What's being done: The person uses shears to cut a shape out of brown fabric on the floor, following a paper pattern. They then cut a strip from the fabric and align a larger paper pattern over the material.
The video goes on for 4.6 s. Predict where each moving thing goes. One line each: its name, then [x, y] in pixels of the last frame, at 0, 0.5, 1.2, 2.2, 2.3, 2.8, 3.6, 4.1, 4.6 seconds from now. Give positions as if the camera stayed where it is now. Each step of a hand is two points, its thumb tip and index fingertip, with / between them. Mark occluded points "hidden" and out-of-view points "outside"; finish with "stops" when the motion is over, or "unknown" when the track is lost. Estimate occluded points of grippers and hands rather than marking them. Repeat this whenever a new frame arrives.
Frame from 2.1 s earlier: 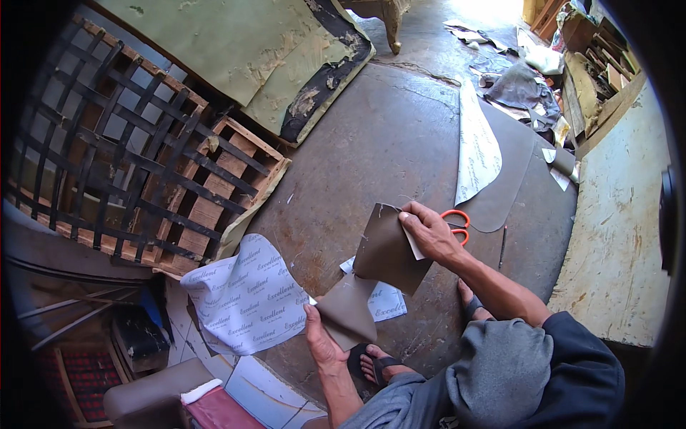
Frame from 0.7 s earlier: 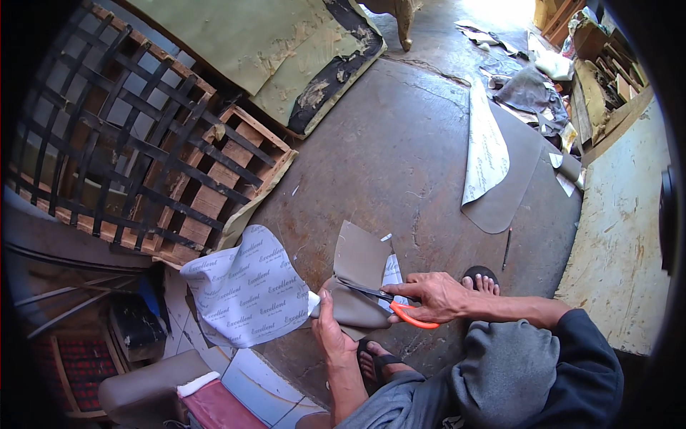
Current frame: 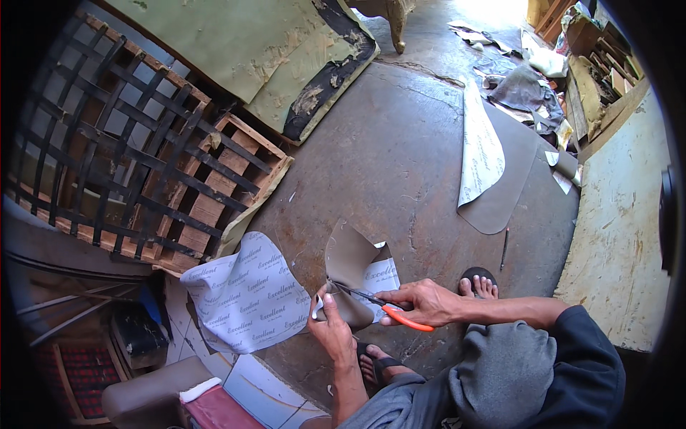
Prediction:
orange-handled shears: [384, 306] [383, 306] [398, 277] [410, 209] [428, 206] [442, 208] stops
long brown fabric strip with white backing: [359, 305] [364, 297] [354, 306] [333, 308] [325, 304] [334, 315] [350, 334] [352, 322] [355, 317]
small brown fabric square: [352, 253] [357, 248] [348, 253] [423, 236] [439, 242] [441, 219] stops
left hand: [325, 292]/[326, 284] [333, 286]/[332, 279] [320, 293]/[317, 286] [290, 312]/[293, 306] [287, 316]/[287, 309] [294, 311]/[300, 304] [300, 309]/[320, 298] [297, 313]/[324, 304] [309, 316]/[320, 301]
right hand: [385, 319]/[380, 295] [379, 313]/[378, 301] [392, 297]/[382, 258] [407, 223]/[409, 200] [423, 211]/[429, 189] [351, 293]/[340, 275] [342, 314]/[333, 294] [354, 273]/[355, 262] [371, 231]/[369, 225]

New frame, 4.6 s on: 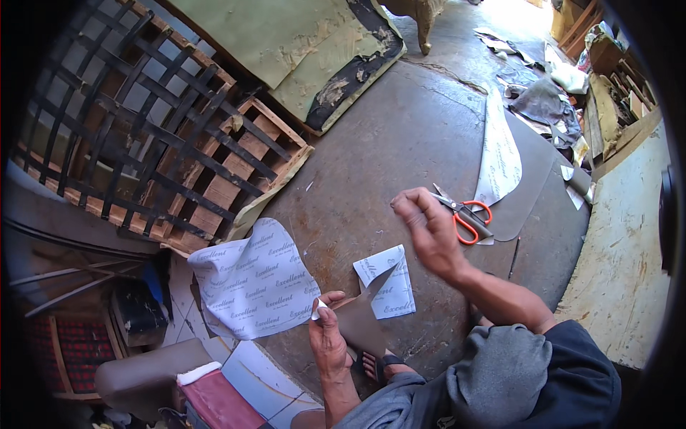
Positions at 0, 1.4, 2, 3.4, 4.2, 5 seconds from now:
orange-handled shears: [459, 212] [459, 212] [458, 211] [457, 301] stops
long brown fabric strip with white backing: [367, 311] [343, 247] stops
left hand: [321, 307]/[332, 293] [373, 260]/[363, 250] [417, 292]/[419, 275] [416, 286]/[414, 280] stops
right hand: [391, 226]/[389, 220] [464, 247]/[462, 230] [465, 220]/[471, 207] [451, 310]/[460, 312] [450, 312]/[456, 301] [452, 312]/[460, 298]

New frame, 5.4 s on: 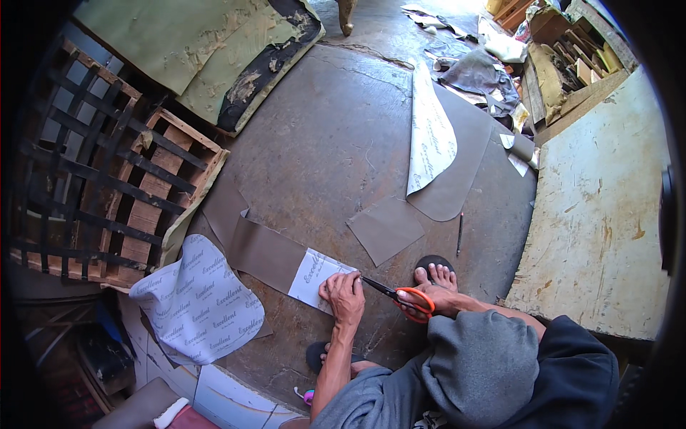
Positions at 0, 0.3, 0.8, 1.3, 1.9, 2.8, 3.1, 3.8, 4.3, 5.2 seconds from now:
right hand: [400, 294]/[407, 286] [398, 296]/[404, 286] [401, 294]/[409, 281] [399, 290]/[409, 287] [394, 293]/[401, 301] [408, 295]/[416, 270] stops

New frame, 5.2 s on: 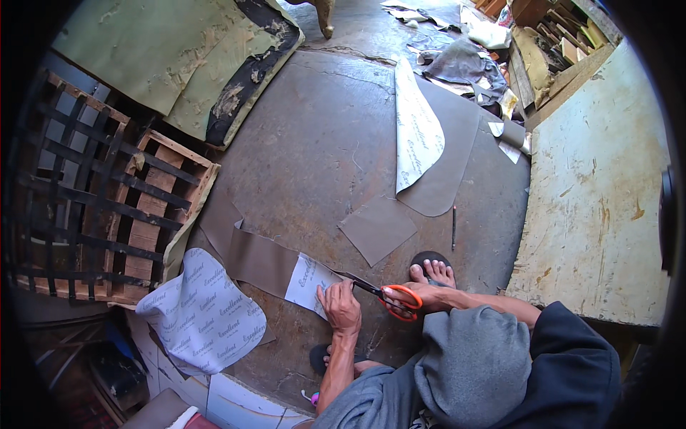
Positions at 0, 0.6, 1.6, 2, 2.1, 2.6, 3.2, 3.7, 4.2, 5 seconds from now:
orange-handled shears: [385, 295] [381, 295] [378, 296] [377, 296] [378, 296] [377, 295] [374, 293] [373, 293] [371, 293] [365, 290]
left hand: [350, 284]/[349, 279] [349, 286]/[350, 281] [351, 290]/[350, 285] [352, 290]/[350, 286] [352, 290]/[351, 287] [353, 290]/[353, 286] [354, 291]/[353, 287] [355, 291]/[354, 287] [356, 295]/[356, 290] [359, 303]/[359, 299]
right hand: [410, 289]/[415, 265] [382, 293]/[390, 308] [378, 295]/[385, 307] [377, 296]/[385, 309] [376, 295]/[384, 309] [377, 293]/[384, 308] [374, 293]/[381, 306] [373, 287]/[379, 305] [371, 283]/[377, 305] [366, 278]/[371, 300]

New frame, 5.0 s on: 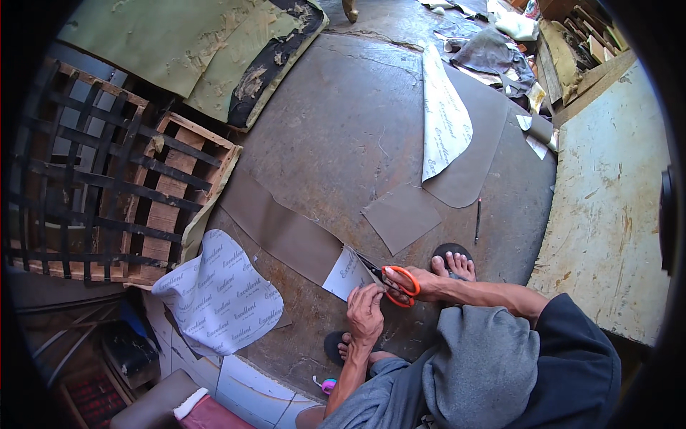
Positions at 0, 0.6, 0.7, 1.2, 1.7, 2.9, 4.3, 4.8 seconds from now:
orange-handled shears: [386, 278] [377, 272] [376, 271] [372, 275] [372, 276] [468, 231] stops
long brown fabric strip with white backing: [302, 243] [297, 242] [298, 242] [298, 241] [298, 242] [317, 225] [539, 91] [390, 271]
rounded white printed pattern panel: [220, 295] [220, 295] [220, 295] [220, 295] [220, 295] [220, 295] [219, 302] [207, 311]
left hand: [379, 291]/[379, 287] [374, 298]/[373, 294] [374, 299]/[373, 295] [371, 310]/[370, 306] [375, 311]/[374, 308] [286, 299]/[272, 293] [286, 309]/[274, 301] [259, 298]/[259, 295]
right hand: [388, 266]/[391, 288] [381, 261]/[383, 282] [379, 260]/[382, 282] [375, 260]/[373, 284] [373, 261]/[373, 283] [413, 226]/[402, 221] unknown

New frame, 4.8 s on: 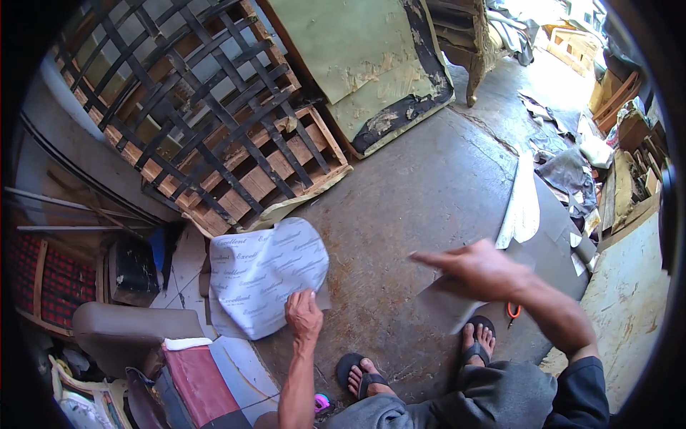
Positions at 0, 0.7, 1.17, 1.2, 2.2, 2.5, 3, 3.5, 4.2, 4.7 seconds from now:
long brown fabric strip with white backing: [456, 300] [488, 253] [512, 210] [514, 205] [512, 252] [409, 241] [388, 236] [302, 258] [365, 275] [379, 269]
rounded white printed pattern panel: [268, 277] [442, 259] [462, 208] [458, 206] [351, 242] [323, 232] stops
pile of brown fabric strips: hidden [269, 282] [233, 298] stops
left hand: [311, 293]/[311, 291] [300, 301]/[288, 286] [352, 290]/[336, 274] [380, 302]/[358, 276] [369, 316]/[360, 302] [374, 304]/[377, 275] [365, 292]/[317, 240] [214, 224]/[212, 213] [284, 328]/[284, 325] [294, 330]/[292, 328]
right hand: [438, 285]/[413, 253] [551, 210]/[540, 187] [544, 133]/[543, 113] [527, 125]/[526, 102] [517, 263]/[520, 251] [442, 227]/[424, 191] [381, 199]/[375, 180] [401, 272]/[399, 266] [436, 222]/[447, 215] [449, 217]/[452, 216]

